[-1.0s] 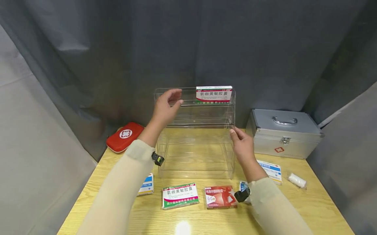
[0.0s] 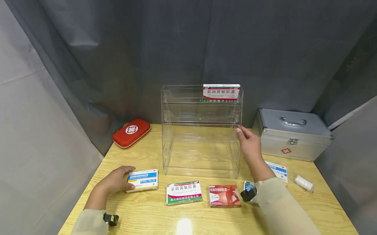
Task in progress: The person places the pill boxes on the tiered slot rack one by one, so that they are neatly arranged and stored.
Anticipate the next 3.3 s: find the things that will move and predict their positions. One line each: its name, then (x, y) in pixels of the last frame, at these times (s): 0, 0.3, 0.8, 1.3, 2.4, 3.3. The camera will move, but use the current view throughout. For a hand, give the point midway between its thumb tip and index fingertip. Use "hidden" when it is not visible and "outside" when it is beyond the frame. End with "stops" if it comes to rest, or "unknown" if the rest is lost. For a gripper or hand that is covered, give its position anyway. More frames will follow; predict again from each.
white, blue and yellow pill box: (143, 180) (143, 181) (141, 174) (140, 166) (141, 107) (186, 73)
left hand: (143, 176) (143, 178) (141, 175) (135, 163) (131, 111) (173, 75)

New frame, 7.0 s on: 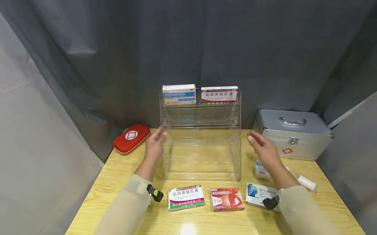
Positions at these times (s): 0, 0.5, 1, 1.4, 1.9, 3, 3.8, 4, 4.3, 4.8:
white, blue and yellow pill box: (263, 170) (263, 170) (271, 171) (266, 168) (267, 167) (279, 147) (209, 111) (199, 110) (193, 113) (183, 115)
right hand: (254, 134) (285, 164) (279, 170) (272, 167) (278, 164) (295, 152) (228, 109) (217, 107) (208, 109) (201, 109)

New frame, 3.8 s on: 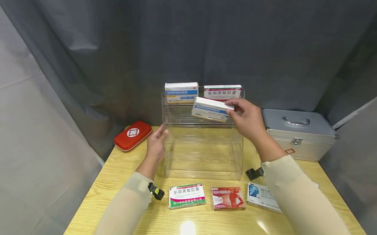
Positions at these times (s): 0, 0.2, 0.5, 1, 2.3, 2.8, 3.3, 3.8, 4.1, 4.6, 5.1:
white, blue and yellow pill box: (212, 110) (202, 108) (196, 111) (186, 113) (183, 113) stops
white pill box with blue head picture: (262, 196) (262, 196) (262, 196) (262, 196) (262, 196) (262, 196) (269, 194) (270, 192) (272, 191) (277, 180) (269, 145)
right hand: (231, 108) (220, 106) (211, 108) (203, 107) (235, 140) (276, 175) (278, 193) (279, 191) (282, 187) (293, 175) (291, 143)

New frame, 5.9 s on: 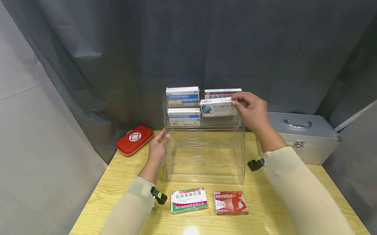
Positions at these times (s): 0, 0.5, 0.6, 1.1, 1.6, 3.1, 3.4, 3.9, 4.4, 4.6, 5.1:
white pill box with blue head picture: (219, 107) (217, 109) (218, 109) (221, 114) stops
red pill box: (230, 202) (230, 202) (230, 202) (230, 202) (230, 202) (230, 202) (230, 202) (233, 201) (233, 190) (228, 179) (209, 138)
right hand: (236, 101) (233, 103) (233, 103) (236, 108) (236, 111) (244, 194) (242, 198) (245, 194) (248, 180) (245, 172) (227, 135)

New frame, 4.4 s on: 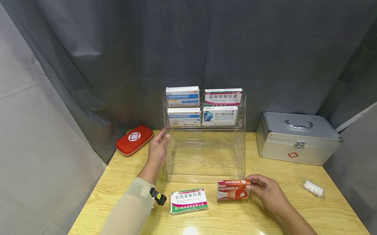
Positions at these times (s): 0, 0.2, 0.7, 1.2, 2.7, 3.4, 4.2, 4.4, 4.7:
red pill box: (233, 191) (229, 180) (209, 138) (191, 131) (185, 136) stops
right hand: (249, 181) (246, 173) (227, 135) (209, 127) (206, 140) (212, 197) (203, 199) (205, 198) (212, 196)

